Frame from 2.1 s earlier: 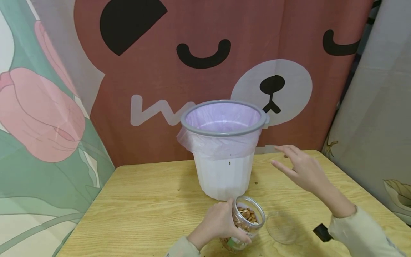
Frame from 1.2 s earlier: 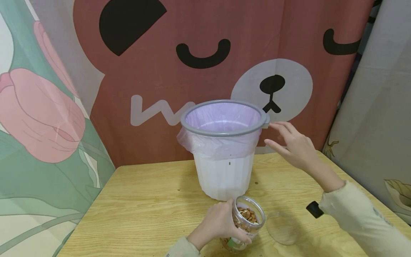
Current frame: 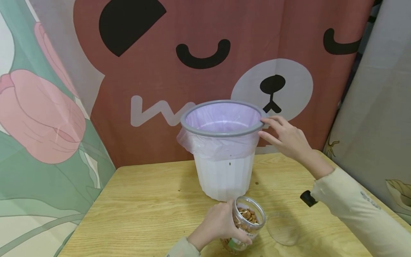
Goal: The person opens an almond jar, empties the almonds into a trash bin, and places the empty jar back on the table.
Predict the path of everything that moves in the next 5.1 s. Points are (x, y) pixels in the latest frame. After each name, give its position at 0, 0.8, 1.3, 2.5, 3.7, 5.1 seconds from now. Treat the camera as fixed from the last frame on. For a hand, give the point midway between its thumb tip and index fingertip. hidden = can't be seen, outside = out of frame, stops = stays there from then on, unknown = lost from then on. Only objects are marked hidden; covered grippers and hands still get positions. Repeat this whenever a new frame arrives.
clear plastic almond jar: (244, 226) (244, 225) (244, 226) (240, 207) (239, 197) (235, 177)
left hand: (246, 227) (246, 227) (246, 226) (244, 206) (244, 195) (240, 175)

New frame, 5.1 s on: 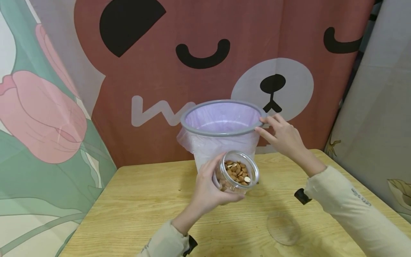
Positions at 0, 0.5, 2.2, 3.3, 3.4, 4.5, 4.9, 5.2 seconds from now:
clear plastic almond jar: (234, 176) (231, 167) (223, 136) (210, 115) (209, 114) (200, 103) (198, 104) (196, 106)
left hand: (239, 174) (235, 166) (225, 136) (214, 112) (213, 109) (209, 101) (207, 103) (206, 104)

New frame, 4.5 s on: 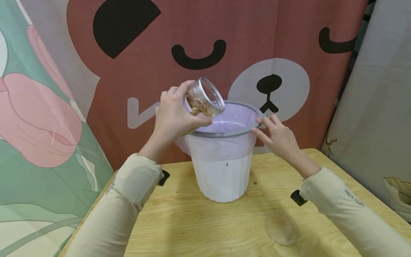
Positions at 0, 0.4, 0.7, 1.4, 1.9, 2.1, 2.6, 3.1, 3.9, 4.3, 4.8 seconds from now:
clear plastic almond jar: (196, 104) (194, 106) (193, 107) (191, 108) (190, 109) stops
left hand: (205, 102) (204, 104) (202, 105) (202, 106) (202, 106) (202, 106) (204, 108) stops

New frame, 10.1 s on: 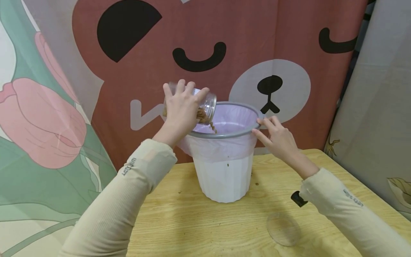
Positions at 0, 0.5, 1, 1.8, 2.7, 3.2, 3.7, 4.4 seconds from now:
clear plastic almond jar: (191, 104) (190, 105) (190, 105) (190, 105) (191, 104) (192, 100) (192, 99) (188, 85)
left hand: (202, 102) (202, 101) (203, 100) (201, 102) (203, 104) (206, 102) (205, 101) (202, 87)

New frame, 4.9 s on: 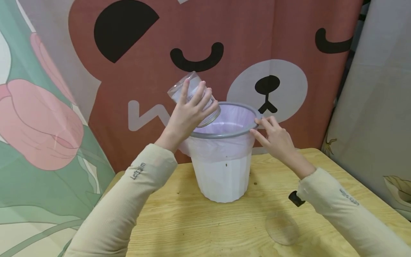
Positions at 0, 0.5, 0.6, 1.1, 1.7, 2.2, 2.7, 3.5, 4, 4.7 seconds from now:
clear plastic almond jar: hidden (192, 101) (193, 101) (194, 101) (189, 100) (188, 102) (189, 103) (191, 110) (189, 118) (193, 132)

